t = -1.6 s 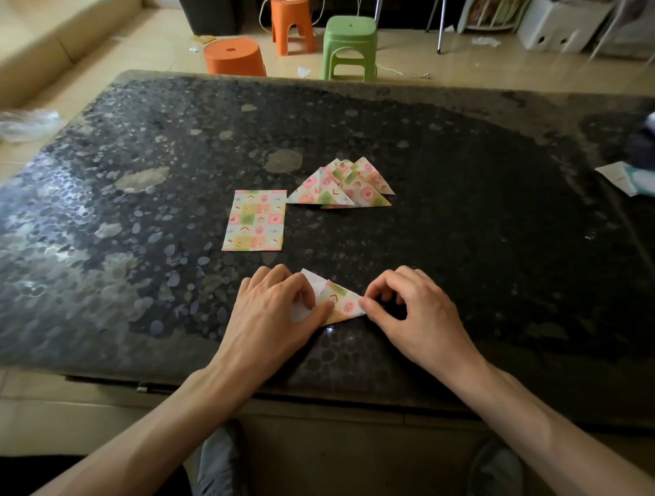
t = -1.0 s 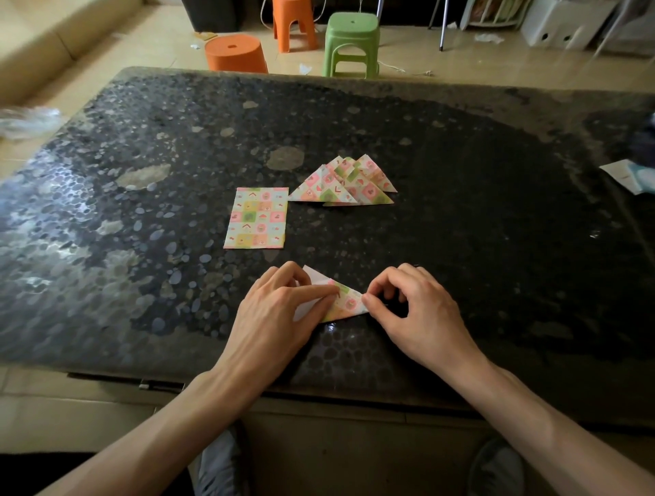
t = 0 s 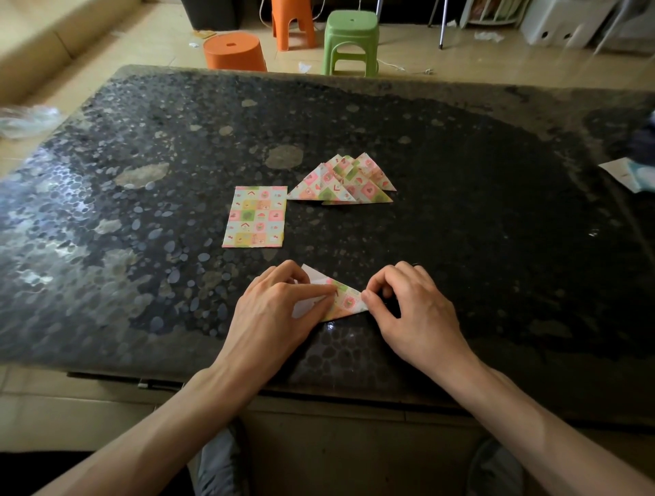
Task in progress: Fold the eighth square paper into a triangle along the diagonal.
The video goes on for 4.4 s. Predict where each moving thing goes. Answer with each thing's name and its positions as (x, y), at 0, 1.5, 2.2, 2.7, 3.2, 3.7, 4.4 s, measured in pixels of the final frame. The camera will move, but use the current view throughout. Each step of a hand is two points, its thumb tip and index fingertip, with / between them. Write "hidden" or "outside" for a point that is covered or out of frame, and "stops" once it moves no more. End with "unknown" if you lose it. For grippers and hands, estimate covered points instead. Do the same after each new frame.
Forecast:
patterned origami paper with white back: (334, 298) (334, 298) (334, 298) (333, 299) (330, 298) (325, 300) (319, 301)
left hand: (332, 300)/(335, 287) (332, 302)/(334, 291) (336, 302)/(337, 290) (347, 311)/(338, 291) (337, 308)/(337, 283) (322, 316)/(336, 284) (309, 325)/(335, 282)
right hand: (365, 291)/(371, 293) (358, 299)/(366, 303) (349, 304)/(369, 303) (346, 304)/(367, 302) (344, 304)/(369, 303) (338, 310)/(366, 301) (312, 320)/(358, 299)

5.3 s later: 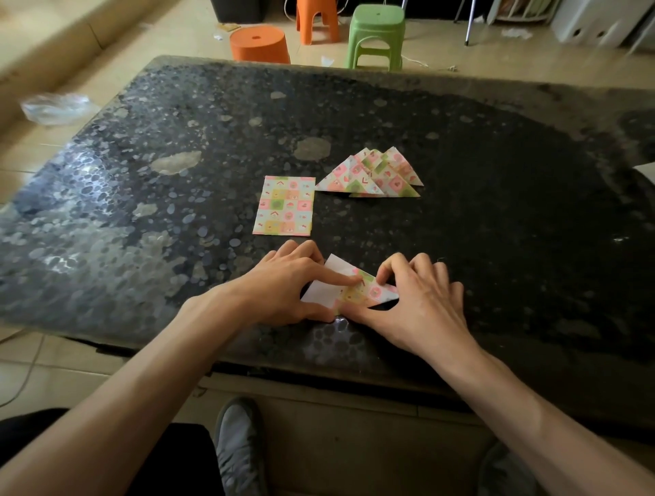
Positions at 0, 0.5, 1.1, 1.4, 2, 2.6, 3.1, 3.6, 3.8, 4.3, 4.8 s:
patterned origami paper with white back: (346, 289) (349, 289) (352, 289) (354, 289) (354, 291) (351, 280) (345, 295) (352, 281) (359, 273) (373, 271) (376, 269)
left hand: (338, 311)/(362, 271) (354, 299)/(363, 273) (353, 300)/(367, 269) (368, 306)/(380, 292) (356, 308)/(373, 289) (346, 294)/(355, 247) (348, 283)/(362, 235) (338, 247)/(341, 241) (345, 250)/(347, 244) (381, 309)/(372, 299) (379, 289)/(375, 287)
right hand: (334, 306)/(379, 282) (352, 296)/(379, 278) (380, 290)/(388, 275) (382, 289)/(387, 274) (408, 294)/(395, 279) (373, 289)/(383, 270) (374, 289)/(380, 279) (348, 328)/(350, 287) (369, 309)/(365, 294) (391, 310)/(391, 297) (394, 300)/(394, 288)

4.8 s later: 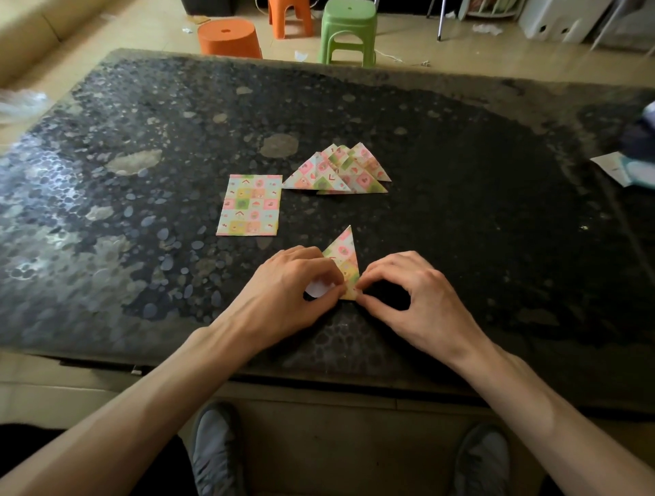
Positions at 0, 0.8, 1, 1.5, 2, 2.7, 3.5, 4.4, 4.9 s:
left hand: (344, 288)/(341, 286) (340, 292)/(345, 273) stops
right hand: (360, 298)/(360, 287) (363, 301)/(356, 289) (363, 302)/(356, 289) (354, 295)/(359, 286) (352, 293)/(358, 288) (350, 293)/(354, 286) (346, 293)/(347, 271) (342, 291)/(348, 278) (334, 290)/(347, 278)

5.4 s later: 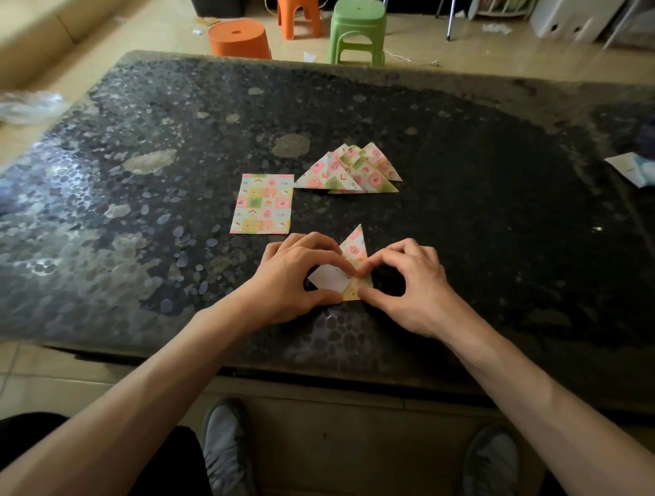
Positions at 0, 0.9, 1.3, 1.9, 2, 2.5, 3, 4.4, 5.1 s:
patterned origami paper with white back: (346, 271) (346, 269) (345, 269) (353, 275) (354, 272) (366, 265) (356, 261) (352, 263) (351, 262)
left hand: (344, 294)/(356, 269) (302, 269)/(347, 257) (329, 266)/(334, 239) (351, 304)/(345, 233) (352, 306)/(348, 226) (361, 317)/(367, 293) (361, 288)/(353, 293) (349, 274)/(312, 287) (350, 277)/(317, 269)
right hand: (356, 288)/(360, 271) (363, 281)/(362, 267) (355, 285)/(360, 270) (361, 270)/(366, 243) (371, 260)/(379, 217) (393, 275)/(385, 270) (372, 305)/(365, 283) (371, 277)/(381, 281) (366, 276)/(377, 270)

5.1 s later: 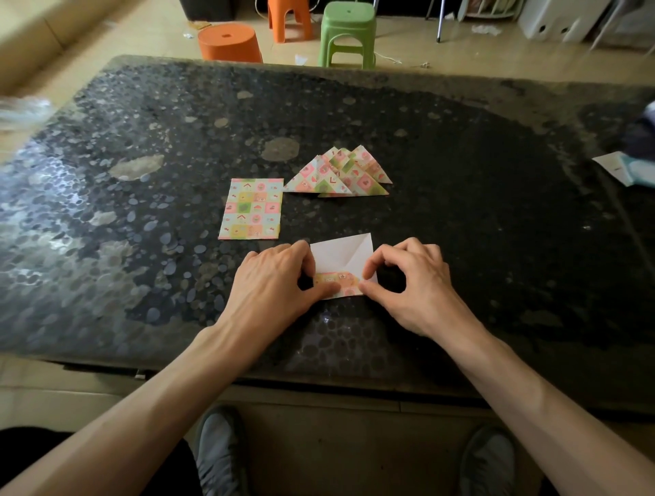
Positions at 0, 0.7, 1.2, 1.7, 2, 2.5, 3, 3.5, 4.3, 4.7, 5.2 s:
left hand: (340, 281)/(306, 275) (326, 287)/(336, 277) (327, 295)/(338, 277) (326, 291)/(337, 278) (330, 292)/(337, 278) (341, 292)/(336, 280) (343, 294)/(335, 278) (344, 292)/(333, 280) (361, 285)/(331, 282) (359, 286)/(332, 282) (359, 289)/(331, 284)
right hand: (357, 280)/(367, 274) (334, 283)/(361, 280) (317, 297)/(359, 278) (322, 298)/(359, 279) (329, 293)/(361, 281) (332, 289)/(358, 279) (338, 283)/(359, 279) (342, 286)/(358, 279) (349, 287)/(358, 281) (358, 283)/(357, 278) (363, 286)/(359, 279)

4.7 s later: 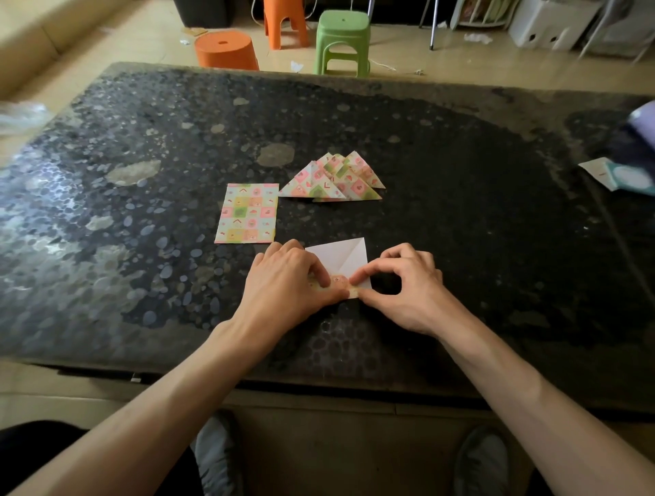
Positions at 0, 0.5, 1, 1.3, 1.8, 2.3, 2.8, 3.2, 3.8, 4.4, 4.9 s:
patterned origami paper with white back: (339, 268) (339, 268) (339, 269) (340, 269) (347, 267) (346, 265) (363, 290) stops
left hand: (353, 289)/(326, 284) (352, 292)/(326, 287) (351, 291)/(327, 284) (351, 290)/(326, 276) (341, 294)/(343, 279) (342, 292)/(340, 277) (344, 308)/(343, 303) (340, 297)/(327, 300) (341, 296)/(324, 301) stops
right hand: (352, 285)/(351, 281) (356, 288)/(353, 282) (365, 291)/(353, 279) (365, 290)/(358, 251) (369, 261)/(363, 213) (360, 283)/(353, 263) (357, 310)/(345, 299) (359, 285)/(366, 285) (365, 271)/(374, 283) (364, 272)/(374, 283) (362, 274)/(373, 272)

